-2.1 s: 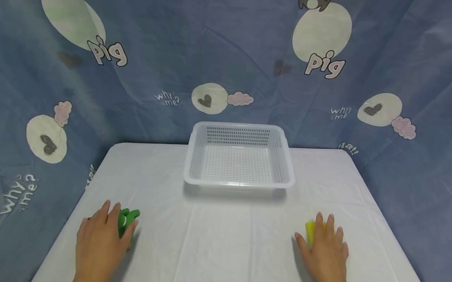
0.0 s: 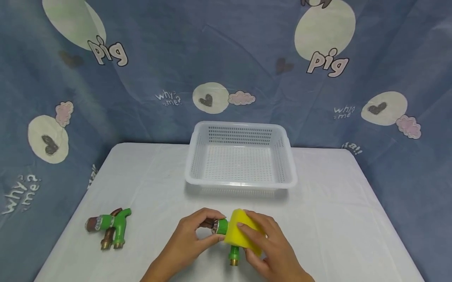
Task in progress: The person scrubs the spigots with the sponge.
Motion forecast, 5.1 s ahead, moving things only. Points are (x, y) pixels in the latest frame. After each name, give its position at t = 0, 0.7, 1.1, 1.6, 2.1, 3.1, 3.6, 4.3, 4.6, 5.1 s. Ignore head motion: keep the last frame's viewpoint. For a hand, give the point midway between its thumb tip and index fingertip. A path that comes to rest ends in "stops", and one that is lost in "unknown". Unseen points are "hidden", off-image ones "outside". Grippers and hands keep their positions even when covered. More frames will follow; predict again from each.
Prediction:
green spigot with brown handle: (225, 229) (224, 223) (226, 219) (225, 206) (227, 210) (230, 208) (228, 207) (229, 209) stops
yellow sponge: (244, 230) (242, 228) (246, 219) (248, 215) (251, 216) (261, 210) (256, 212) (254, 213) (251, 216) (256, 217)
left hand: (218, 228) (219, 222) (217, 218) (213, 207) (214, 209) (218, 209) (217, 208) (219, 209) stops
right hand: (235, 234) (235, 231) (237, 221) (242, 217) (243, 217) (251, 207) (246, 212) (245, 211) (243, 214) (247, 216)

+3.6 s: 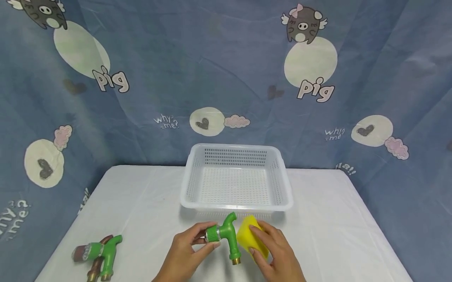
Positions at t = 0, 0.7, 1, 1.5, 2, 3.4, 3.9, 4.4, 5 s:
yellow sponge: (252, 237) (251, 238) (247, 242) (252, 244) (244, 248) (257, 247) (249, 254) (248, 249) (254, 248)
right hand: (243, 237) (242, 236) (239, 240) (244, 242) (236, 249) (247, 241) (240, 250) (241, 245) (243, 239)

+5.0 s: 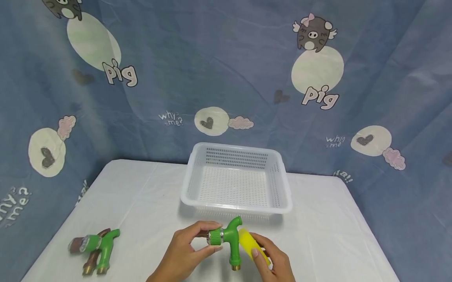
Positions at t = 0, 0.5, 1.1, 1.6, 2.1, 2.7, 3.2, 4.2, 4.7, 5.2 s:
green spigot with brown handle: (227, 237) (222, 232) (213, 236) (228, 241) (231, 242) (231, 238) (234, 242) (232, 236) (235, 236) (228, 231)
yellow sponge: (253, 248) (250, 252) (230, 241) (251, 229) (263, 223) (263, 222) (256, 227) (265, 228) (251, 245) (259, 256)
left hand: (215, 236) (210, 232) (216, 239) (220, 241) (221, 243) (220, 243) (222, 245) (219, 237) (220, 235) (213, 231)
right hand: (242, 239) (240, 244) (221, 246) (239, 231) (248, 226) (251, 224) (244, 230) (254, 225) (245, 234) (252, 244)

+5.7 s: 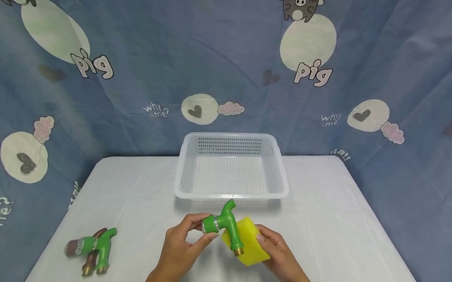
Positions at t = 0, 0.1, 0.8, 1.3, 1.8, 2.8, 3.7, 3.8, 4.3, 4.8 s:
yellow sponge: (248, 242) (247, 246) (247, 238) (250, 236) (234, 244) (247, 231) (250, 227) (248, 226) (248, 235) (244, 231)
right hand: (244, 231) (243, 232) (242, 235) (238, 235) (220, 245) (235, 232) (239, 227) (238, 226) (237, 233) (233, 229)

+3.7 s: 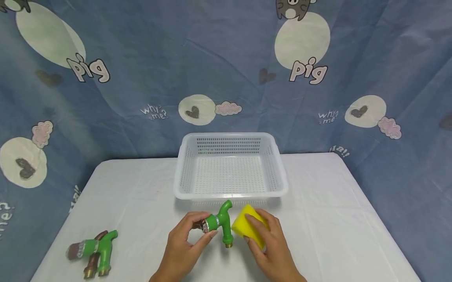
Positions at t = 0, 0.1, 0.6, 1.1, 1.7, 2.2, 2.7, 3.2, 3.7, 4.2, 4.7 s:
yellow sponge: (250, 226) (248, 225) (248, 233) (244, 230) (248, 228) (254, 231) (247, 237) (254, 230) (254, 229) (256, 227) (256, 232)

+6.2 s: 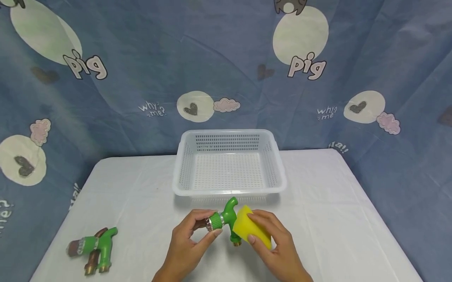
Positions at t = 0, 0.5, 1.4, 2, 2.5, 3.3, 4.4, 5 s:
green spigot with brown handle: (225, 219) (224, 218) (224, 217) (221, 224) (227, 227) stops
yellow sponge: (251, 227) (254, 226) (254, 227) (241, 234) (249, 230) (255, 223) (266, 216) (265, 220)
left hand: (212, 221) (210, 221) (211, 220) (216, 224) (218, 227) (221, 227) (213, 229) (216, 230)
right hand: (242, 224) (243, 222) (243, 222) (233, 235) (239, 233) (244, 228) (254, 221) (253, 223)

